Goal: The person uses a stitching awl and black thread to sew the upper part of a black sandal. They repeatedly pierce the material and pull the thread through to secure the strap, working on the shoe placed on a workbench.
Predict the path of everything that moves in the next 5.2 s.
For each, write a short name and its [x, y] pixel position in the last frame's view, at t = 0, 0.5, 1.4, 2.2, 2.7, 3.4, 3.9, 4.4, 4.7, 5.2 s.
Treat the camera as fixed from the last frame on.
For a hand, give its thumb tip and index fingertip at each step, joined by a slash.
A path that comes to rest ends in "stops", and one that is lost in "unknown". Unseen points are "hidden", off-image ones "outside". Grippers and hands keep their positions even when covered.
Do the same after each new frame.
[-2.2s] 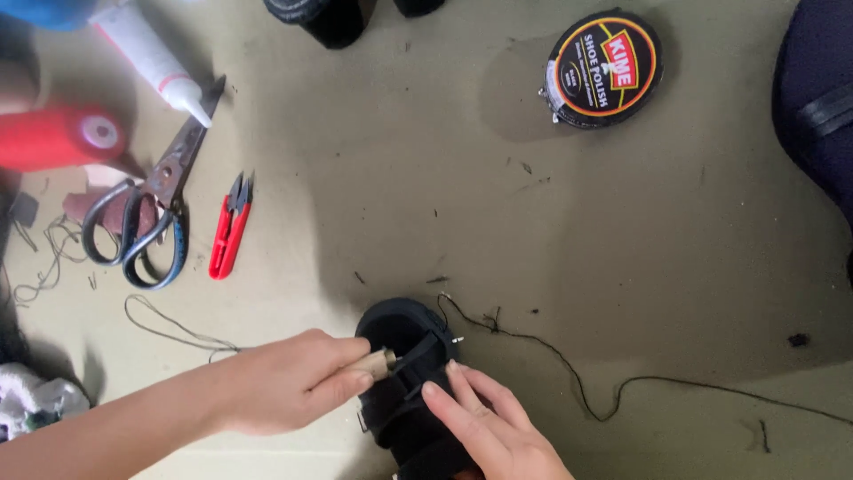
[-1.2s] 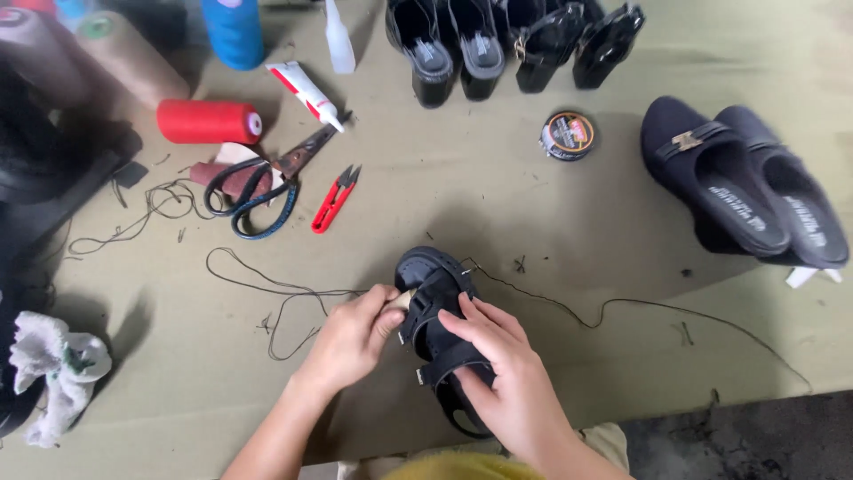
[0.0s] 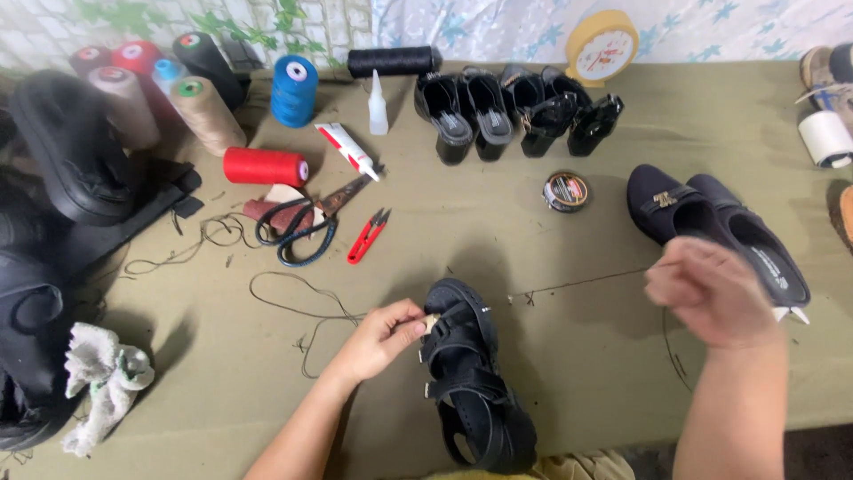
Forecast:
black strapped sandal: [473, 376] [472, 375] [474, 370] [473, 369] [476, 372] [471, 369] [470, 369] [469, 369] [469, 368] [475, 343]
black stitching thread: [593, 280] [664, 302] [586, 266] [585, 299] [604, 271] [590, 365] [493, 298] [489, 298] [489, 299] [317, 316]
left hand: [424, 325]/[422, 332] [422, 325]/[418, 332] [422, 321]/[423, 325] [422, 320]/[420, 328] [422, 322]/[421, 329] [420, 323]/[419, 328] [420, 322]/[419, 328] [419, 322]/[419, 328] [418, 321]/[418, 327] [411, 310]/[416, 320]
right hand: [685, 254]/[684, 277] [692, 214]/[684, 215] [672, 264]/[675, 261] [614, 295]/[610, 301] [699, 236]/[718, 256] [495, 301]/[487, 302] [488, 310]/[493, 300] [489, 310]/[487, 314] [492, 311]/[488, 318] [488, 305]/[481, 297]

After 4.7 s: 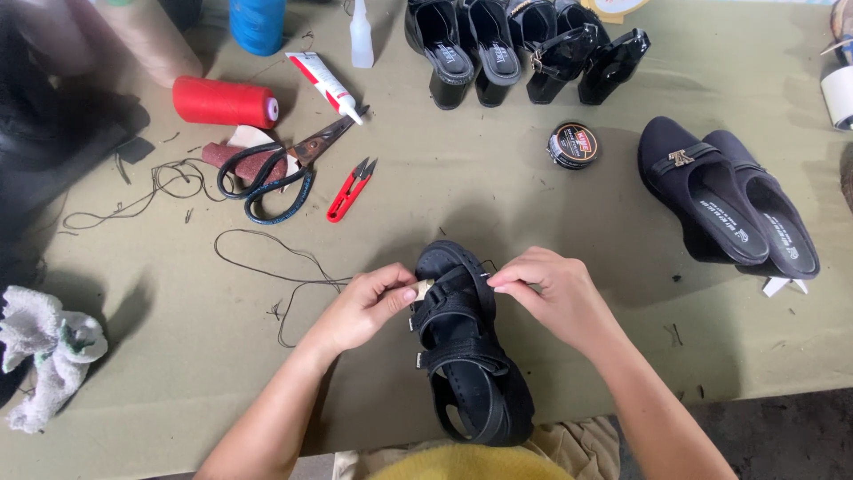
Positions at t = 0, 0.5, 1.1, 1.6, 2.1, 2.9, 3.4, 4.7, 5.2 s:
black strapped sandal: [469, 343] [477, 316] [459, 289] [466, 292] [465, 285] [460, 287] [456, 286] stops
wooden-handled stitching awl: [422, 288] [417, 277] [417, 267] [419, 266] [419, 269] [416, 270] [411, 274] [409, 297] [406, 304]
black stitching thread: [490, 265] [300, 281] stops
left hand: [414, 291]/[413, 297] [406, 278]/[410, 289] [406, 271]/[413, 279] [419, 277]/[409, 278] [407, 266]/[419, 289] [405, 277]/[414, 295] [413, 285]/[400, 298] [392, 294]/[409, 325] [389, 301]/[404, 331]
right hand: [498, 283]/[494, 290] [494, 276]/[486, 268] [471, 272]/[481, 240] [476, 264]/[480, 241] [475, 259]/[474, 239] [472, 258]/[468, 237] [467, 258]/[465, 233] [469, 270]/[487, 230] [470, 273]/[491, 234]

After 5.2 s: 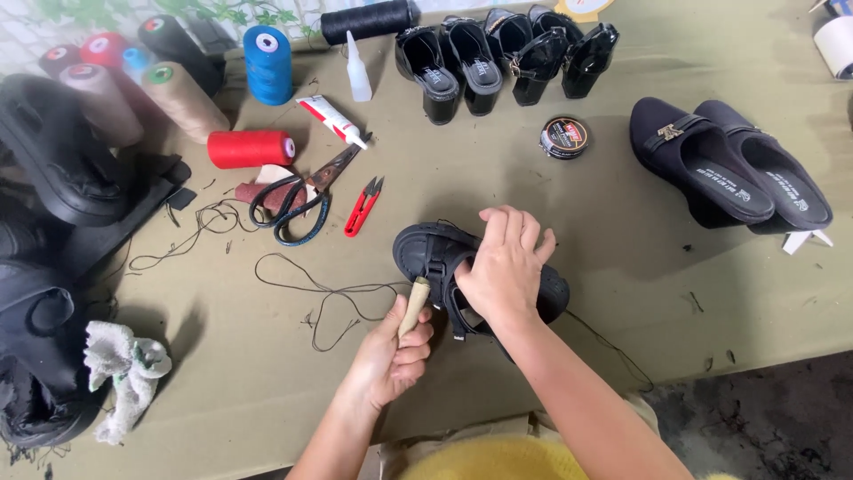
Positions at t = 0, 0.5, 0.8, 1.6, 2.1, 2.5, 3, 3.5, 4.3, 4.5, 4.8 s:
wooden-handled stitching awl: [418, 296] [414, 296] [413, 299] [397, 318] [392, 319] [402, 325] [400, 327] [405, 331] [389, 340] [307, 347] [16, 448]
black stitching thread: [327, 291] [327, 291] [327, 291] [328, 293] [323, 291] [317, 292] [317, 293] [318, 292] [316, 290] [339, 305] [285, 312]
left hand: [402, 295]/[420, 321] [399, 296]/[418, 323] [400, 303]/[417, 326] [387, 332]/[396, 353] [382, 332]/[383, 359] [393, 337]/[394, 362] [392, 339]/[389, 364] [396, 342]/[393, 368] [373, 344]/[391, 367] [295, 348]/[318, 374] [13, 440]/[31, 439]
right hand: [474, 262]/[487, 222] [471, 262]/[485, 222] [472, 265]/[483, 223] [467, 259]/[432, 219] [468, 255]/[428, 251] [474, 256]/[442, 251] [489, 271]/[451, 266] [480, 272]/[455, 274] [483, 274]/[450, 279] [492, 279]/[447, 279] [489, 279]/[443, 279]

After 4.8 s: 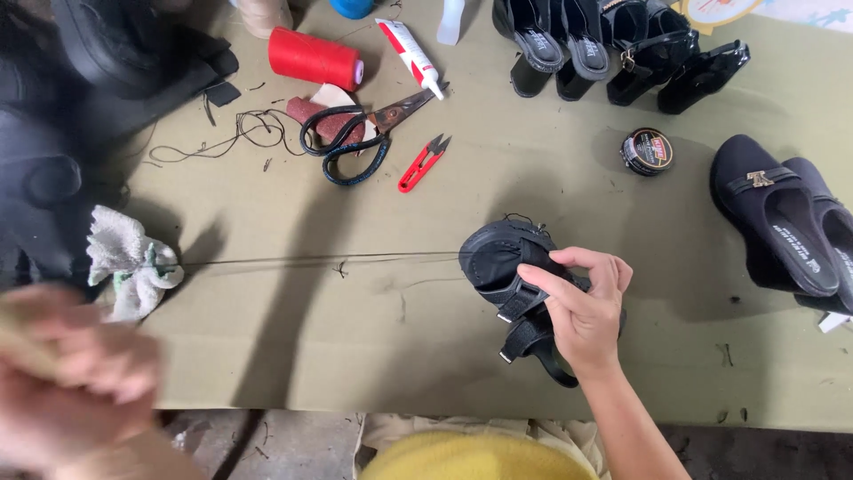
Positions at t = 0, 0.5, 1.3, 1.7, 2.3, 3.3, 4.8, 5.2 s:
wooden-handled stitching awl: [27, 344] [245, 265] [449, 190] [452, 194] stops
black stitching thread: [333, 257] [388, 292] [370, 240] [368, 236] [530, 226] [513, 219] [542, 209] [506, 212]
left hand: [22, 332]/[47, 338] outside [483, 231]/[468, 218] [482, 233]/[463, 224] [481, 232]/[465, 223] [483, 229]/[466, 220] stops
right hand: [567, 283]/[523, 271] [540, 277]/[514, 281] [539, 288]/[529, 241] [521, 233]/[518, 225] [574, 200]/[558, 212] [523, 233]/[526, 237] [610, 177]/[614, 170] [525, 229]/[518, 243]

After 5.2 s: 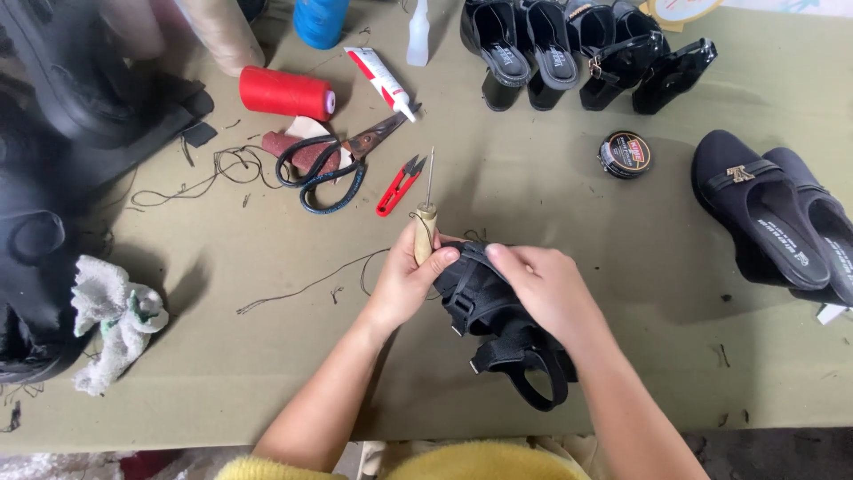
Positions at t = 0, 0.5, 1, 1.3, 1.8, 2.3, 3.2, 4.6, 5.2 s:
black strapped sandal: [504, 317] [504, 317] [505, 322] [507, 322] [519, 329] [514, 322] [516, 323] [528, 330] [524, 323]
wooden-handled stitching awl: [425, 223] [427, 225] [429, 224] [436, 228] [445, 238] [435, 234] stops
black stitching thread: [477, 236] [486, 239] [484, 235] [489, 226] [486, 227] [506, 218] [510, 225] [524, 236] hidden
left hand: [459, 252]/[439, 252] [454, 252]/[434, 252] [459, 254]/[438, 252] [456, 256]/[438, 255] [472, 265]/[449, 265] [467, 259]/[444, 262] [464, 257]/[442, 262] [464, 260]/[445, 261] [460, 254]/[440, 254]
right hand: [494, 253]/[492, 265] [512, 237]/[494, 256] [502, 230]/[487, 247] [523, 215]/[507, 235] [499, 210]/[490, 227] [540, 206]/[528, 228] [565, 193]/[544, 199] [537, 208]/[542, 211] unknown

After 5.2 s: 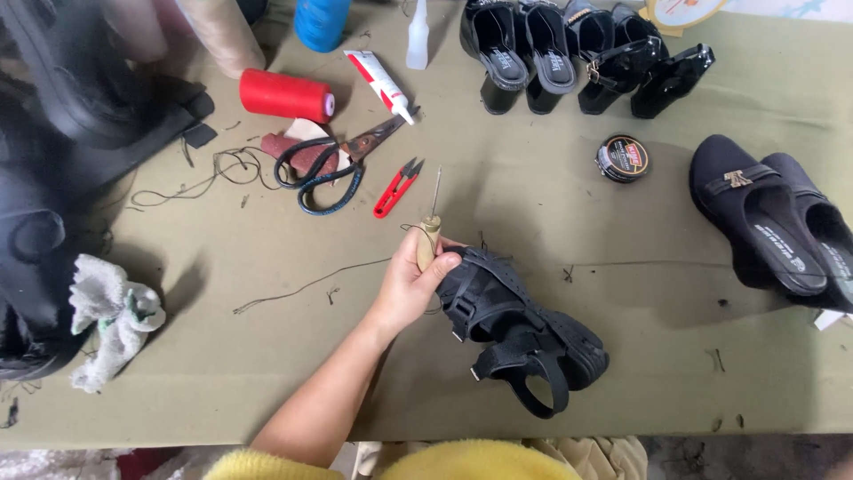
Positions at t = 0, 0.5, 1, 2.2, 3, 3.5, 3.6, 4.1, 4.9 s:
black strapped sandal: [517, 327] [520, 326] [522, 329] [506, 319] [507, 315] [503, 315] [502, 315] [505, 312] [507, 309]
wooden-handled stitching awl: [428, 235] [428, 236] [430, 237] [394, 272] [426, 324] [382, 308] [406, 301] [418, 335] [414, 368]
black stitching thread: hidden hidden [652, 393] [652, 393] [652, 393] [353, 324] [352, 319] [359, 320] [363, 317]
left hand: [454, 256]/[434, 257] [454, 257]/[434, 259] [456, 257]/[436, 259] [425, 275]/[420, 273] [435, 342]/[439, 345] [414, 314]/[421, 307] [430, 316]/[432, 301] [423, 348]/[431, 348] [413, 371]/[425, 364]

